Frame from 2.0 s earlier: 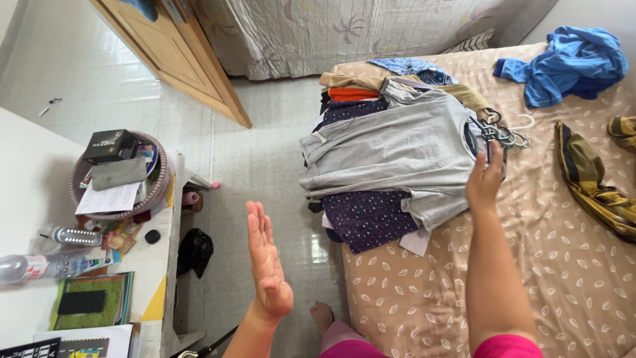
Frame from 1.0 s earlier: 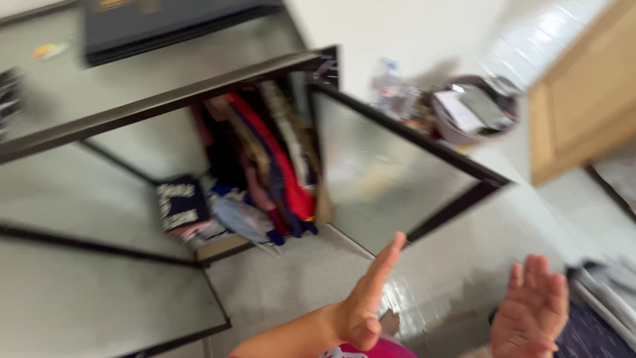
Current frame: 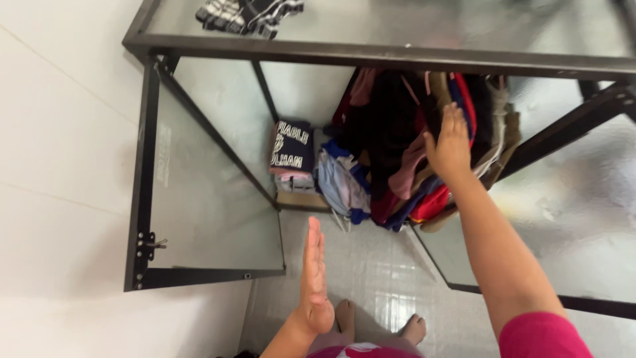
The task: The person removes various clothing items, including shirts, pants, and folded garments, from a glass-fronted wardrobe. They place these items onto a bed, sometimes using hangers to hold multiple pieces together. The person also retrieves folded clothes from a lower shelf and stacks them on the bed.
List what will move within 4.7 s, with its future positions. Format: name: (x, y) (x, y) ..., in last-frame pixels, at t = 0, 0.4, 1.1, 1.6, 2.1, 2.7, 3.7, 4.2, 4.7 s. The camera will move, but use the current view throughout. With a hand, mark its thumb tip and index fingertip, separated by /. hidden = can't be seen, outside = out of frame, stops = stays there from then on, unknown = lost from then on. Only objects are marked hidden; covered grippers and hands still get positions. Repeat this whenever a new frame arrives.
black-and-maroon shorts and tan shirt on pink hangers: (393, 134) (393, 134) (384, 143) (387, 148) (398, 194) (464, 321) outside outside outside
left hand: (314, 297)/(310, 231) (300, 282)/(297, 220) (297, 273)/(295, 213) (306, 269)/(307, 205) (319, 264)/(321, 198) (403, 277)/(418, 213) outside outside outside
right hand: (426, 138)/(450, 108) (417, 140)/(439, 105) (427, 124)/(429, 119) (429, 136)/(429, 130) (446, 224)/(447, 217) outside outside outside outside

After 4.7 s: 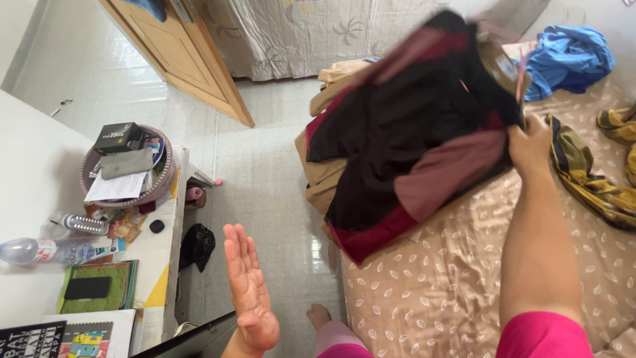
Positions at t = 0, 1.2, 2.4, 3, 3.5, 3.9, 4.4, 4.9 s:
black-and-maroon shorts and tan shirt on pink hangers: (407, 139) (286, 267) hidden hidden hidden hidden hidden hidden
left hand: (239, 319)/(227, 240) outside outside outside outside outside outside outside
right hand: (507, 132)/(524, 122) (301, 264)/(284, 211) outside outside outside outside outside outside

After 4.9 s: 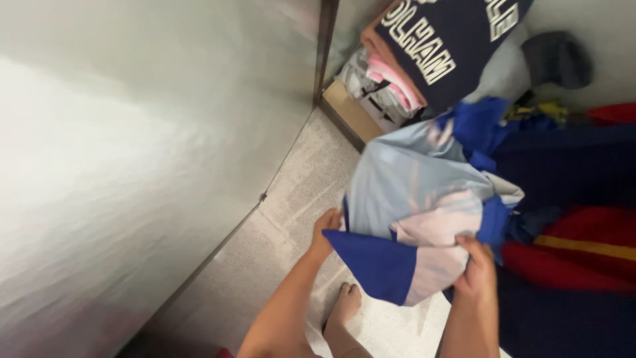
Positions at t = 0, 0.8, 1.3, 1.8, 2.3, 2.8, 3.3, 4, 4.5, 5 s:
light blue and pink jersey with blue sleeves: (422, 204) (576, 277) hidden hidden hidden hidden hidden hidden hidden hidden
white plastic hanger: (343, 217) outside (386, 302) hidden hidden hidden hidden hidden hidden hidden
left hand: (341, 210)/(346, 217) (326, 305)/(340, 287) (301, 304)/(307, 260) (280, 323)/(279, 304) unknown
right hand: (463, 238)/(457, 218) outside unknown

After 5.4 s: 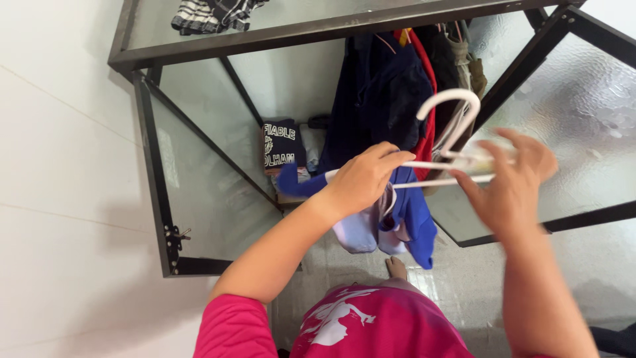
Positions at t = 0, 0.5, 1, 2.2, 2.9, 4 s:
light blue and pink jersey with blue sleeves: (383, 214) (364, 214) (400, 218) outside outside outside
white plastic hanger: (427, 167) (438, 154) (425, 189) outside outside outside
left hand: (391, 170)/(412, 154) (398, 158)/(405, 146) (396, 193)/(394, 189) (602, 202)/(607, 194) outside outside
right hand: (461, 176)/(480, 165) (433, 216)/(434, 211) (515, 217)/(510, 213) outside outside outside

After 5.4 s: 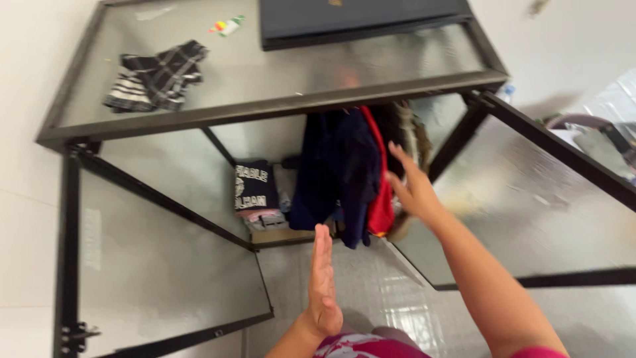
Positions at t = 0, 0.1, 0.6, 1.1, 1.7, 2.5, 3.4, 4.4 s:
navy and red clothes on hangers: (343, 174) (343, 174) (361, 174) (358, 180) (385, 221) outside outside outside
left hand: (326, 299)/(318, 235) (302, 296)/(293, 234) (248, 277)/(241, 230) (244, 271)/(237, 225) (266, 262)/(267, 210) (470, 343)/(492, 282) outside outside
right hand: (389, 177)/(395, 148) (370, 146)/(377, 119) (368, 99)/(369, 92) (363, 103)/(362, 96) (420, 219)/(422, 214) outside outside outside

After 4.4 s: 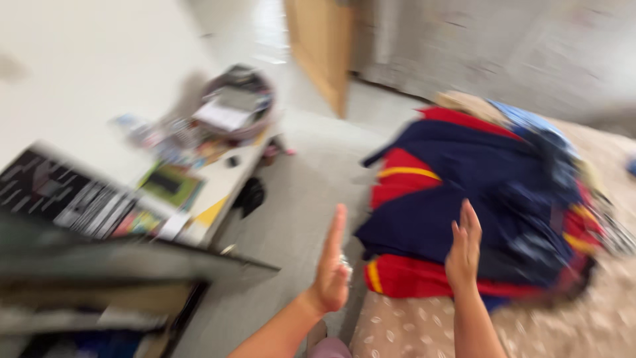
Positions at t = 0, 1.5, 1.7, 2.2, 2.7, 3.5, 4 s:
black shorts on a pink hanger: outside outside outside outside outside (299, 316) (452, 180)
left hand: (341, 268)/(338, 214) outside outside outside outside outside outside/(213, 297)
right hand: (464, 229)/(470, 208) outside outside (7, 293)/(13, 290) (164, 339)/(166, 331) (347, 300)/(347, 288) (544, 175)/(543, 169)

